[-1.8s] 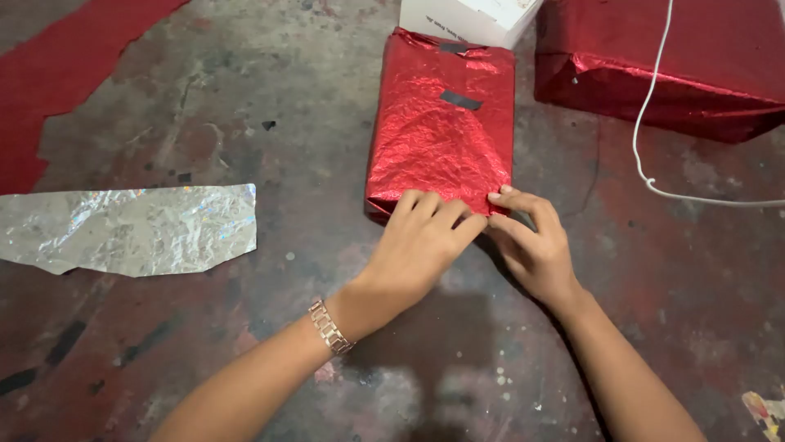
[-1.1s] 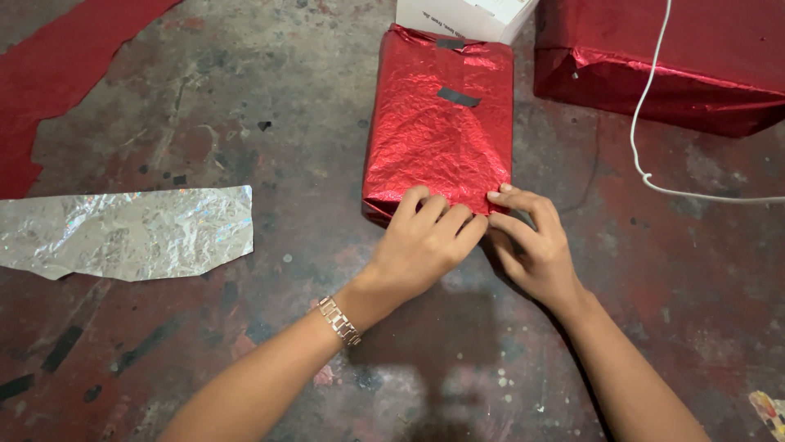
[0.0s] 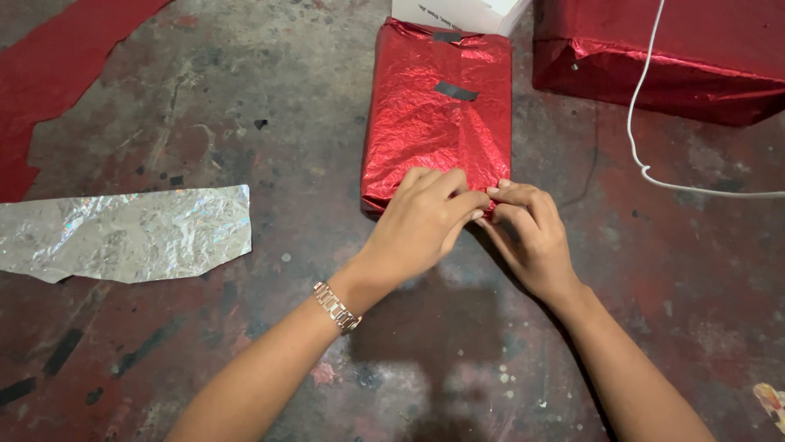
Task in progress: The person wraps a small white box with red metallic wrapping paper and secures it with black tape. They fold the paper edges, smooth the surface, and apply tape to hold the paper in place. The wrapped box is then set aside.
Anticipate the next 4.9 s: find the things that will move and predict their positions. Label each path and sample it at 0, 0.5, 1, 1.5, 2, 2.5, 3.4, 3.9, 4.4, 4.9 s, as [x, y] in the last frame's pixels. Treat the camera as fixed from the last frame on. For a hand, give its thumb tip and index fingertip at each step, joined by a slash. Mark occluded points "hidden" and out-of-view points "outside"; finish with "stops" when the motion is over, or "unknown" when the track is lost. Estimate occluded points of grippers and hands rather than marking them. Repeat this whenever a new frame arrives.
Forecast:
red foil-wrapped gift box: [438, 117] [439, 116] [439, 120] [441, 122] [455, 128] [472, 139] [473, 138] [471, 141] [472, 139] [486, 125]
left hand: [471, 214]/[481, 204] [460, 207]/[487, 190] [454, 193]/[461, 174] [341, 139]/[360, 129] [387, 175]/[393, 167] [441, 231]/[445, 195] [385, 111]/[363, 77] [386, 56]/[368, 29] [404, 80]/[390, 53] [386, 78]/[384, 35]
right hand: [477, 223]/[496, 211] [479, 220]/[496, 208] [484, 222]/[496, 209] [494, 226]/[507, 205] [495, 226]/[517, 194] [575, 186]/[574, 170] [527, 231]/[581, 209] [527, 217]/[571, 192] [528, 212]/[548, 185] [530, 233]/[588, 189]

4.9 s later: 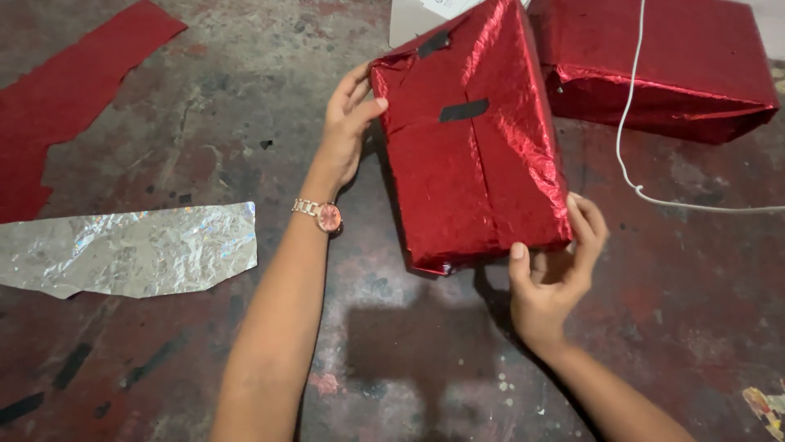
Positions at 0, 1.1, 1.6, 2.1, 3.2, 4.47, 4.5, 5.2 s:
red foil-wrapped gift box: [472, 145] [455, 177] [465, 180] [465, 182] [489, 171] [721, 53] [713, 46] [674, 18]
left hand: [379, 103]/[376, 64] [332, 95]/[366, 90] [359, 108]/[377, 90] [361, 112]/[354, 95] [414, 163]/[401, 132] [657, 100]/outside [655, 96]/outside [628, 41]/outside
right hand: [517, 243]/[567, 201] [533, 246]/[532, 232] [594, 192]/[616, 153] [558, 200]/[548, 166] [574, 205]/[576, 181] outside outside [701, 72]/outside

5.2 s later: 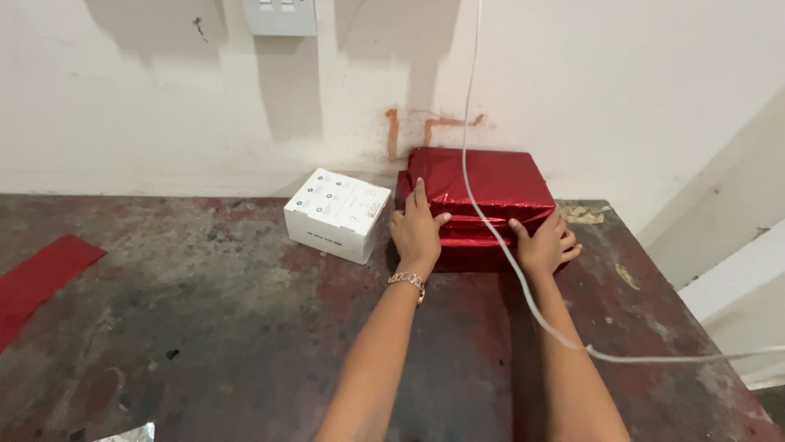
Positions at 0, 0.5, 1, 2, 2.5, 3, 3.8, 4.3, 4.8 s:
red foil-wrapped gift box: [478, 190] [481, 193] [456, 191] stops
small white cardboard box: [336, 215] [336, 215] [336, 215] [333, 224] [340, 271] [357, 314] [314, 360] stops
left hand: [448, 217]/[418, 180] [438, 230]/[405, 190] [345, 253]/[313, 225] [302, 238]/[279, 237] [306, 301]/[282, 292] [333, 361]/[290, 324] [249, 348]/[258, 328] [204, 361]/[223, 338] [28, 398]/[56, 369]
right hand: [510, 222]/[557, 209] [522, 231]/[559, 224] [372, 268]/[382, 241] [336, 268]/[372, 233] [338, 341]/[385, 288] [362, 378]/[412, 338] outside/[288, 409] outside/[228, 427] outside

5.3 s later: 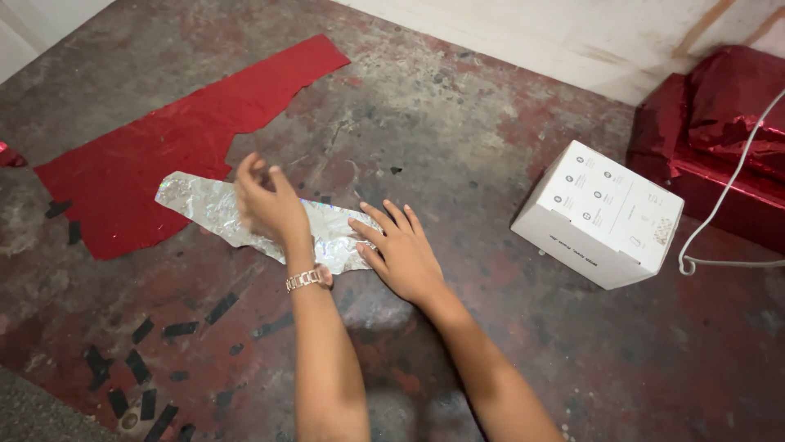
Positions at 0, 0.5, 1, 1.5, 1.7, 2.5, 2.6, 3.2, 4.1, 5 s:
small white cardboard box: [599, 215] [599, 215] [599, 215] [599, 215] [599, 215] [599, 215] [599, 215] [598, 214] [596, 216] [530, 250]
red and silver wrapping paper sheet: [174, 147] [181, 145] [225, 131] [323, 78] [369, 91] [441, 216] [437, 231] [466, 268] [474, 282] [484, 337]
silver foil strip: [265, 226] [276, 246] [279, 242] [285, 248] stops
left hand: [274, 166]/[253, 152] [242, 168]/[203, 150] [229, 146]/[229, 141] [339, 87]/[346, 66] [397, 111]/[406, 91] [374, 190]/[388, 169] [381, 201]/[393, 181] [387, 201]/[387, 190] [487, 307]/[498, 251] [420, 199]/[429, 185]
right hand: [359, 249]/[351, 221] [367, 250]/[354, 229] [369, 240]/[365, 216] [400, 226]/[402, 188] [412, 214]/[456, 173] [571, 141]/[583, 71] [552, 108]/[567, 36] [560, 214]/[594, 162] [580, 253]/[614, 140] [523, 313]/[518, 177]

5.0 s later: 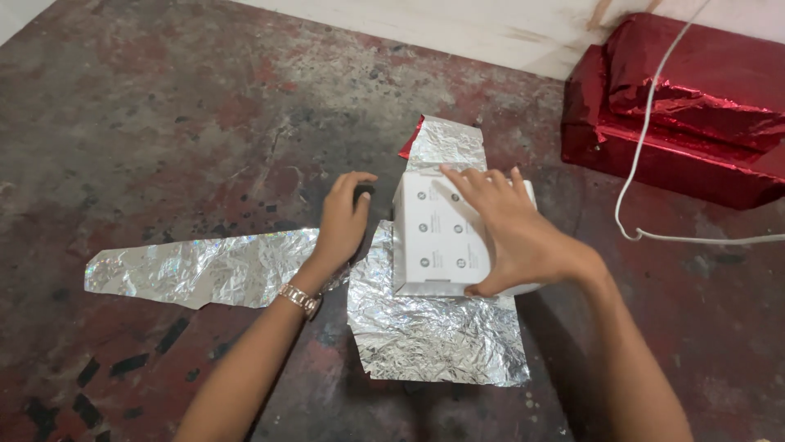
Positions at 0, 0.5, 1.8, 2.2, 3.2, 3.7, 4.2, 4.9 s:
red and silver wrapping paper sheet: [435, 322] [435, 322] [497, 139] [501, 161] [464, 238] stops
left hand: [365, 196]/[373, 181] [392, 169]/[395, 162] [524, 113]/[519, 108] [499, 197]/[490, 195] [434, 311]/[470, 296] [432, 317]/[458, 296] [441, 388]/[460, 336] [428, 364]/[442, 349]
right hand: [470, 296]/[448, 163] [456, 263]/[459, 178] [520, 200]/[485, 197] [519, 206]/[504, 203] [531, 194]/[519, 183] [459, 302]/[450, 221] [469, 297]/[434, 222] [463, 297]/[438, 220]

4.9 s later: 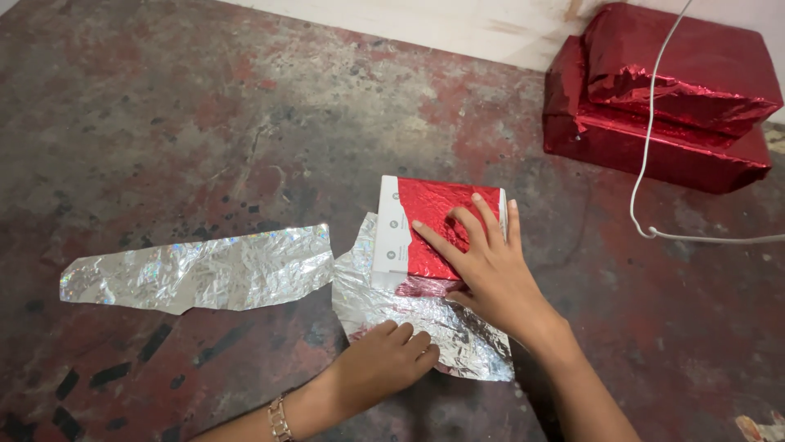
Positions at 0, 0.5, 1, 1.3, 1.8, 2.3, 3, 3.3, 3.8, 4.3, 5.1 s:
left hand: [414, 368]/[428, 352] [427, 300]/[430, 283] [431, 275]/[419, 263] [421, 258]/[407, 249] [421, 251]/[408, 245] [415, 247]/[402, 242] [407, 244]/[388, 218] [397, 236]/[378, 203] [407, 250]/[389, 202] [408, 276]/[397, 243] [388, 253]/[381, 235]
right hand: [447, 298]/[417, 223] [453, 282]/[434, 223] [460, 300]/[439, 221] [462, 297]/[443, 223] [468, 296]/[448, 222] [453, 264]/[456, 215] [462, 264]/[460, 236] [461, 249]/[460, 229] [456, 256]/[466, 228] [479, 235]/[468, 214] [502, 249]/[493, 209]

